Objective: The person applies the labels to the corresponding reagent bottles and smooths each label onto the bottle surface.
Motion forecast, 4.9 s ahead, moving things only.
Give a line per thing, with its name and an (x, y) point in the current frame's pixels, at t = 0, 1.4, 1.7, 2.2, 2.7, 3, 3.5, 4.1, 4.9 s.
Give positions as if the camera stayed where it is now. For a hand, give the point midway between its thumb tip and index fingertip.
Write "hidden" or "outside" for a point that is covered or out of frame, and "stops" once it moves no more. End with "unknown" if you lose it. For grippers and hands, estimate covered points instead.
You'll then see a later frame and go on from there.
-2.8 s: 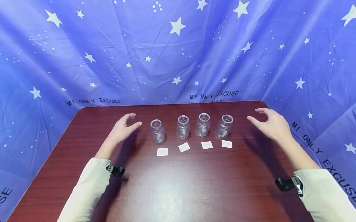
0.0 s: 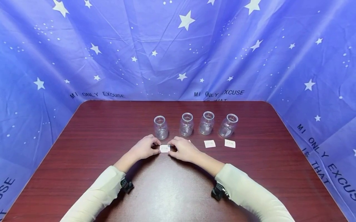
white adhesive label: (165, 149) (165, 148) (165, 147) (166, 146) (167, 143) (169, 143) (170, 145) (170, 146) (173, 144)
left hand: (162, 150) (160, 149) (162, 149) (163, 150) (163, 148) (166, 148) (171, 149) stops
right hand: (170, 150) (170, 151) (171, 150) (172, 149) (174, 146) (173, 147) (173, 148) (174, 149) (180, 145)

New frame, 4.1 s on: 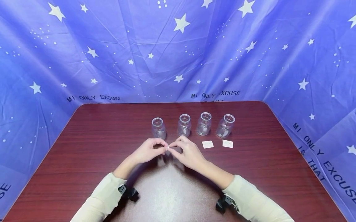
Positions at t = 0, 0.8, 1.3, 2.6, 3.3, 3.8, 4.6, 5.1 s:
white adhesive label: (168, 147) (171, 145) (174, 142) (178, 140) (178, 142) (177, 143) (176, 144) (173, 144)
pale label backing paper: hidden hidden (170, 145) (166, 150) (163, 150) stops
left hand: (169, 150) (167, 149) (167, 151) (163, 155) (160, 156) (158, 156) (164, 150) (170, 145)
right hand: (172, 150) (178, 146) (180, 143) (186, 140) (185, 142) (184, 143) (182, 144) (180, 145)

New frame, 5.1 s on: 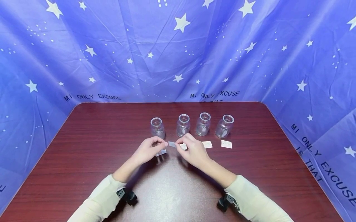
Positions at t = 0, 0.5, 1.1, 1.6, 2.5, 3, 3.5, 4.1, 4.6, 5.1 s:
white adhesive label: (172, 144) (171, 146) (171, 146) (172, 143) (167, 144) (161, 141) (158, 139) stops
left hand: (169, 146) (170, 145) (169, 147) (168, 145) (163, 146) (157, 143) (155, 141) stops
right hand: (179, 145) (178, 148) (177, 148) (175, 151) (174, 144) (168, 142) (165, 141) (165, 139) stops

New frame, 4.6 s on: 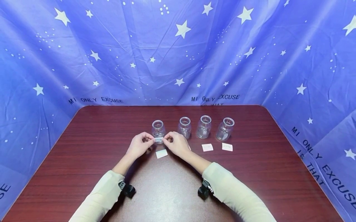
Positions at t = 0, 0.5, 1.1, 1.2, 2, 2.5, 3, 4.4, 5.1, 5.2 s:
left hand: (156, 141) (155, 140) (155, 141) (155, 141) (155, 140) (154, 136) (156, 135) stops
right hand: (166, 141) (167, 139) (166, 134) stops

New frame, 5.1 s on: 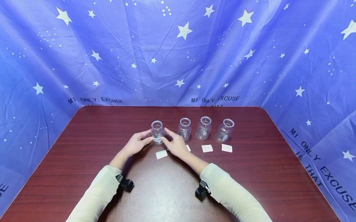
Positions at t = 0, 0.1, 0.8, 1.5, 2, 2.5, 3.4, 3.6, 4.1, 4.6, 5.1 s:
left hand: (155, 134) (155, 134) (154, 135) (154, 141) (168, 149) (181, 152) (185, 152) stops
right hand: (165, 133) (165, 133) (165, 133) (172, 140) (184, 143) (192, 147) (190, 150) (189, 150) (189, 152) (190, 151) (192, 148)

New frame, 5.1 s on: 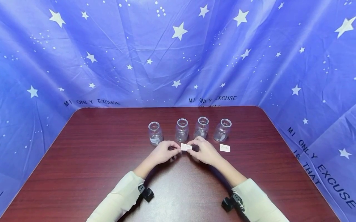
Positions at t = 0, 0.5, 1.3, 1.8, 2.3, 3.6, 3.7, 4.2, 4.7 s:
white adhesive label: (186, 147) (185, 146) (183, 149) (183, 148) (184, 145) (191, 141) (191, 141) (190, 142) (188, 144)
right hand: (190, 149) (189, 146) (186, 150) (186, 150) (190, 145) (200, 140) (199, 141) (199, 142) (195, 143)

